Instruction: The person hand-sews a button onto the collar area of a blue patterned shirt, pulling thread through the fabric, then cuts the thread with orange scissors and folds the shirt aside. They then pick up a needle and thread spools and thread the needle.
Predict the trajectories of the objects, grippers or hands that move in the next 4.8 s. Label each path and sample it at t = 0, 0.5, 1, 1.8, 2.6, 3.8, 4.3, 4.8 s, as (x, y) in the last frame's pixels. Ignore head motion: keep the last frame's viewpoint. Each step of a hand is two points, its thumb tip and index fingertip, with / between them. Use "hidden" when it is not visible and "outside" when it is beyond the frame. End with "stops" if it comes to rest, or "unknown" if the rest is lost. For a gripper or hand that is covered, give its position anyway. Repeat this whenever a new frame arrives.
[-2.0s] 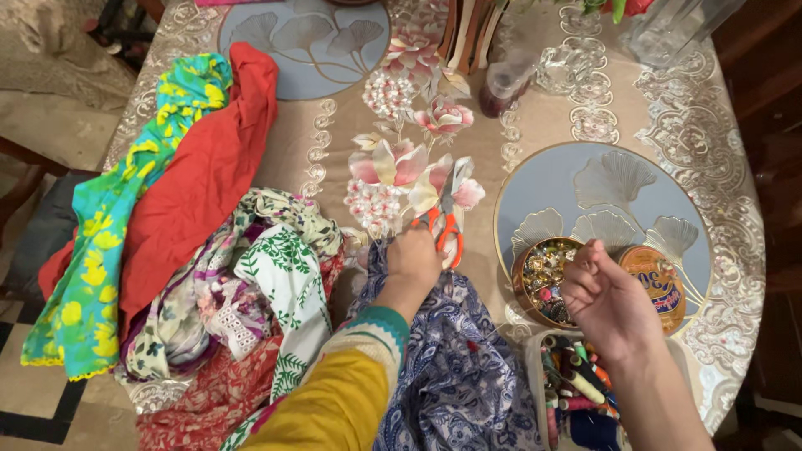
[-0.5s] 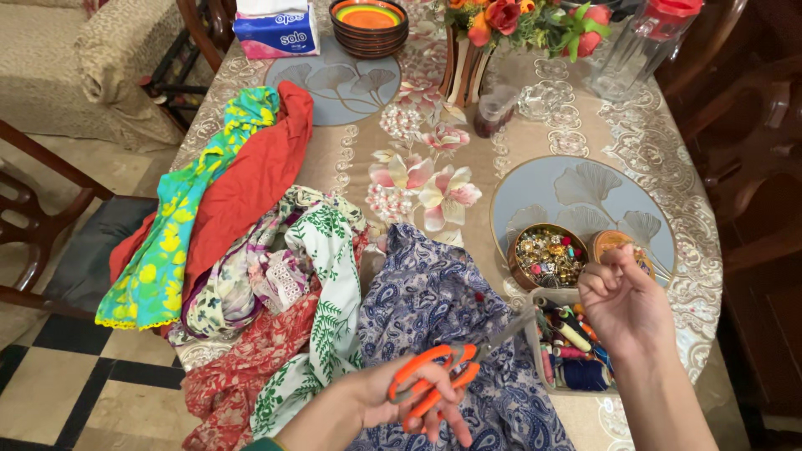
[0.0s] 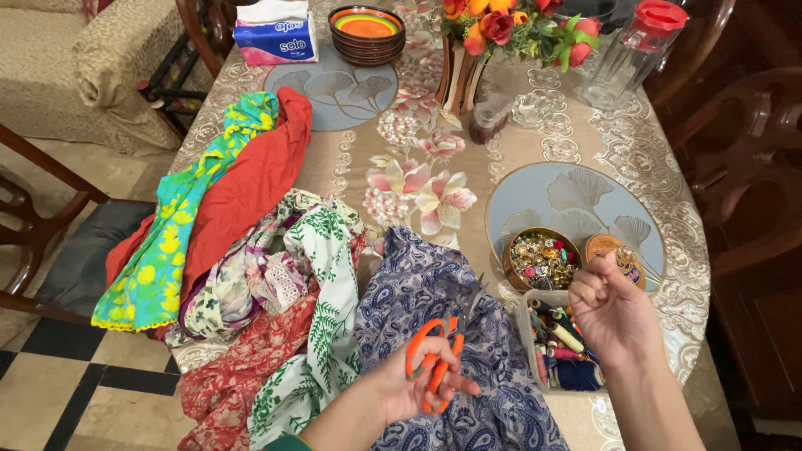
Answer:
orange-handled scissors: (446, 346) (450, 348) (455, 347) (461, 342) (458, 333) (469, 243) (457, 215) (456, 198)
sewing needle with thread: (608, 257) (600, 262) (598, 266) (588, 275) (507, 301) (538, 253) (549, 230) (543, 220)
left hand: (448, 357)/(451, 368) (461, 370)/(457, 364) (464, 373)/(462, 368) (473, 365)/(478, 366) (460, 363)/(472, 360) (461, 268)/(445, 263) (450, 236)/(444, 231) (448, 219)/(440, 202)
right hand: (609, 258)/(611, 255) (603, 266)/(606, 263) (601, 270)/(605, 270) (597, 271)/(600, 279) (508, 302)/(506, 321) (543, 255)/(547, 274) (554, 231)/(562, 253) (547, 223)/(553, 243)

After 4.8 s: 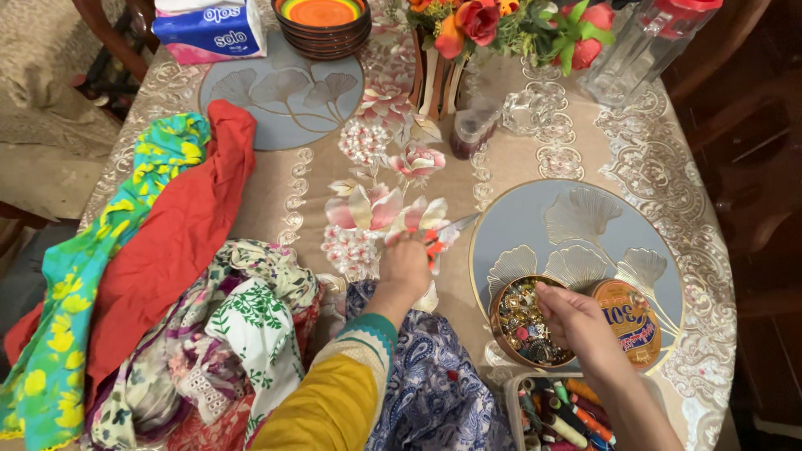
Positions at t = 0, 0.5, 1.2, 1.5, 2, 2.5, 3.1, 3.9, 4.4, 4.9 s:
orange-handled scissors: (435, 238) (425, 227) (419, 233) stops
blue paisley shirt: (439, 395) (439, 395) (439, 395) (439, 395) (424, 408) (424, 449) outside outside outside outside
sewing needle with thread: (538, 286) (481, 279) (486, 257) hidden hidden hidden hidden hidden hidden hidden
left hand: (426, 262)/(417, 240) (427, 264)/(419, 234) (423, 269)/(423, 254) (421, 272)/(423, 258) (434, 357)/(427, 326) (420, 376)/(420, 350) outside outside outside outside
right hand: (543, 288)/(549, 316) (487, 278)/(501, 293) (497, 264)/(490, 256) (507, 262)/(492, 248) (460, 357)/(463, 344) (452, 395)/(435, 381) outside/(404, 447) outside outside outside

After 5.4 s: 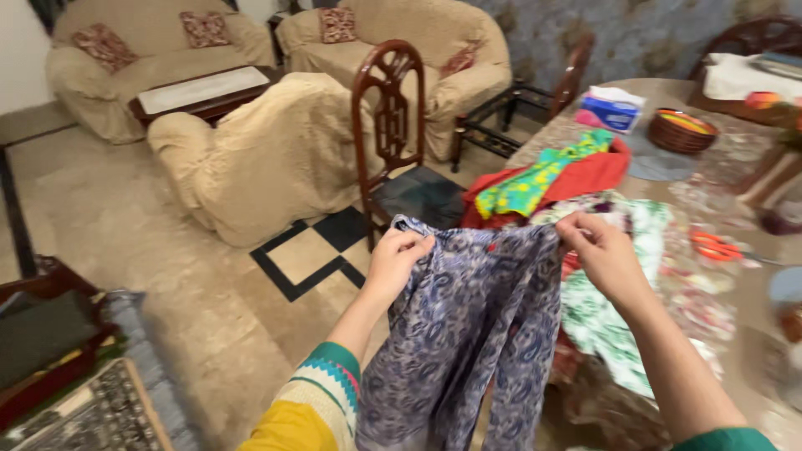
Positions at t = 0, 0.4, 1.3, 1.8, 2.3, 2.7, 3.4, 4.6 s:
blue paisley shirt: (464, 332) (388, 254) (373, 229) (388, 189) (409, 177) (397, 179) stops
white garment with green leaf print: (608, 313) (608, 313) (608, 313) (608, 313) (608, 313) (608, 313) (608, 313) (569, 261)
left hand: (429, 242)/(426, 247) (335, 181)/(340, 184) (341, 128)/(341, 134) (362, 93)/(361, 100) (398, 105)/(406, 95) (411, 100)/(417, 97) (516, 167)/(521, 169) (610, 240)/(621, 239)
right hand: (560, 228)/(556, 237) (453, 162)/(459, 178) (400, 182)/(407, 186) (402, 132)/(402, 141) (427, 115)/(441, 102) (425, 108)/(436, 90) (535, 187)/(543, 177) (611, 246)/(635, 244)

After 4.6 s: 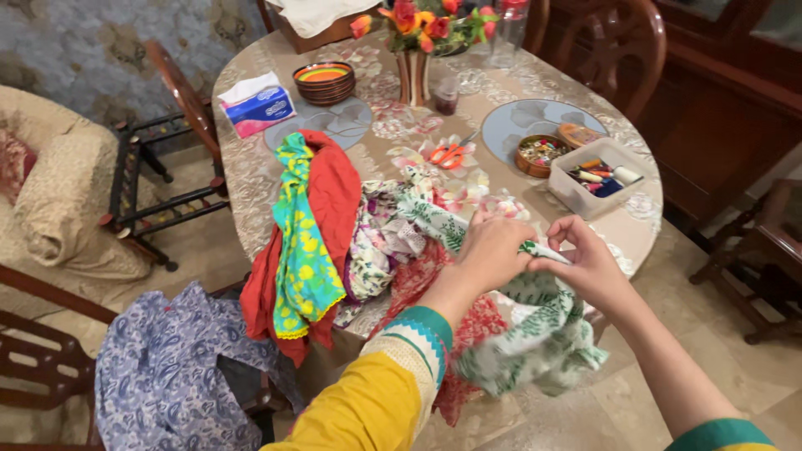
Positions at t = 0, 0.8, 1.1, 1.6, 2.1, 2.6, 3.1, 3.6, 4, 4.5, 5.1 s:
white garment with green leaf print: (533, 319) (654, 214) (617, 200) (552, 173) (520, 203) (513, 210) (511, 201) (496, 208) (429, 180) stops
left hand: (530, 258)/(533, 246) (531, 162)/(529, 140) (504, 174)/(499, 165) (451, 162)/(442, 170) (488, 219)/(486, 222) (479, 223)/(476, 229) (437, 169)/(426, 168) (478, 175)/(460, 159) (464, 169)/(463, 166) (463, 155)/(460, 153) (473, 157)/(472, 156)
right hand: (535, 262)/(546, 238) (647, 226)/(648, 217) (639, 196)/(635, 203) (578, 156)/(569, 160) (534, 241)/(537, 237) (548, 246)/(544, 248) (580, 225)/(545, 229) (549, 216)/(534, 211) (532, 189)/(521, 189) (523, 156)/(516, 159) (517, 139)/(511, 140)

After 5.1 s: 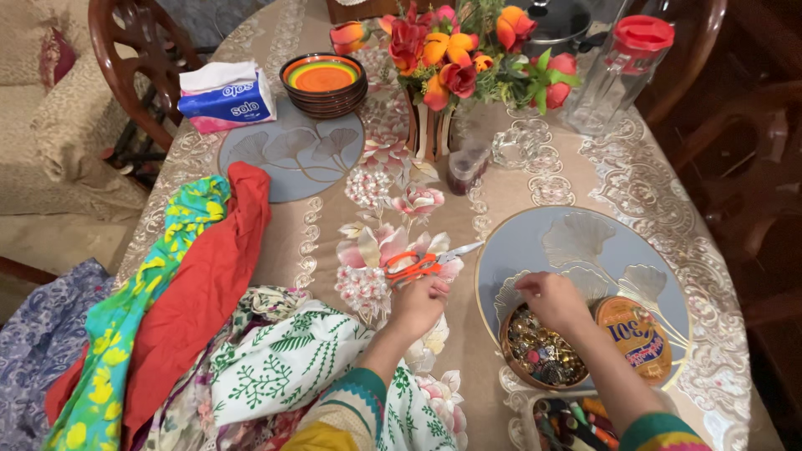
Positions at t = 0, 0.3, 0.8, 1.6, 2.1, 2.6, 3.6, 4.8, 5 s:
sewing needle with thread: hidden hidden (506, 269) (513, 258) (504, 293) (502, 356) (504, 373) (564, 416) (571, 416)
left hand: (442, 298)/(444, 291) (461, 299)/(464, 294) (463, 304)/(466, 299) (491, 294)/(493, 304) (489, 271)/(497, 277) (464, 280)/(478, 283) (503, 382)/(494, 360) (554, 429)/(551, 426) (550, 413)/(543, 425)
right hand: (525, 291)/(518, 285) (503, 296)/(508, 287) (506, 287)/(511, 285) (530, 257)/(517, 258) (513, 294)/(504, 294) (521, 375)/(506, 365) (518, 369)/(506, 365) (579, 421)/(569, 415) (595, 425)/(582, 420)

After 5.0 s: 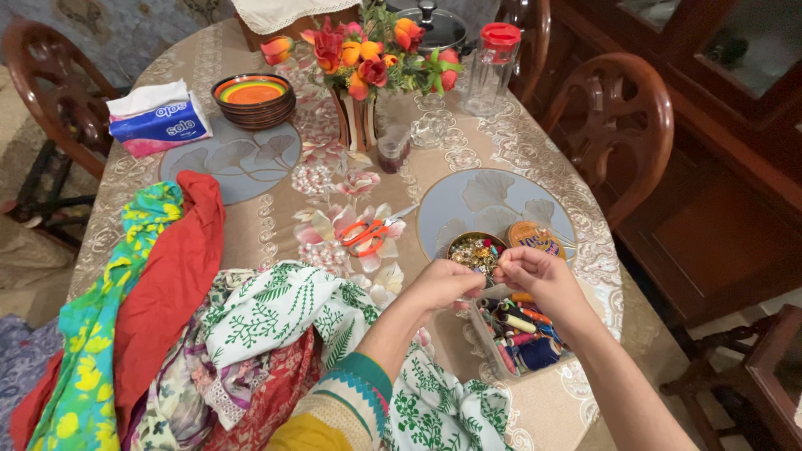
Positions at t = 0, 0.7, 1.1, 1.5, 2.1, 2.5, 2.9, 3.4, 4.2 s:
sewing needle with thread: (495, 272) (496, 289) (497, 287) (549, 283) (551, 283) (539, 304) (545, 309) (545, 292) (536, 324)
left hand: (483, 280)/(481, 292) (492, 299)/(492, 298) (488, 292)/(486, 304) (448, 271)/(444, 287) (464, 280)/(453, 293) (542, 306)/(551, 297) (545, 317)/(551, 306) (550, 299)/(535, 278) (513, 329)/(516, 324)
right hand: (508, 264)/(501, 266) (503, 282)/(497, 282) (510, 285)/(505, 287) (558, 280)/(553, 282) (566, 290)/(555, 285) (540, 309)/(540, 295) (547, 316)/(546, 300) (555, 294)/(546, 290) (539, 327)/(539, 327)

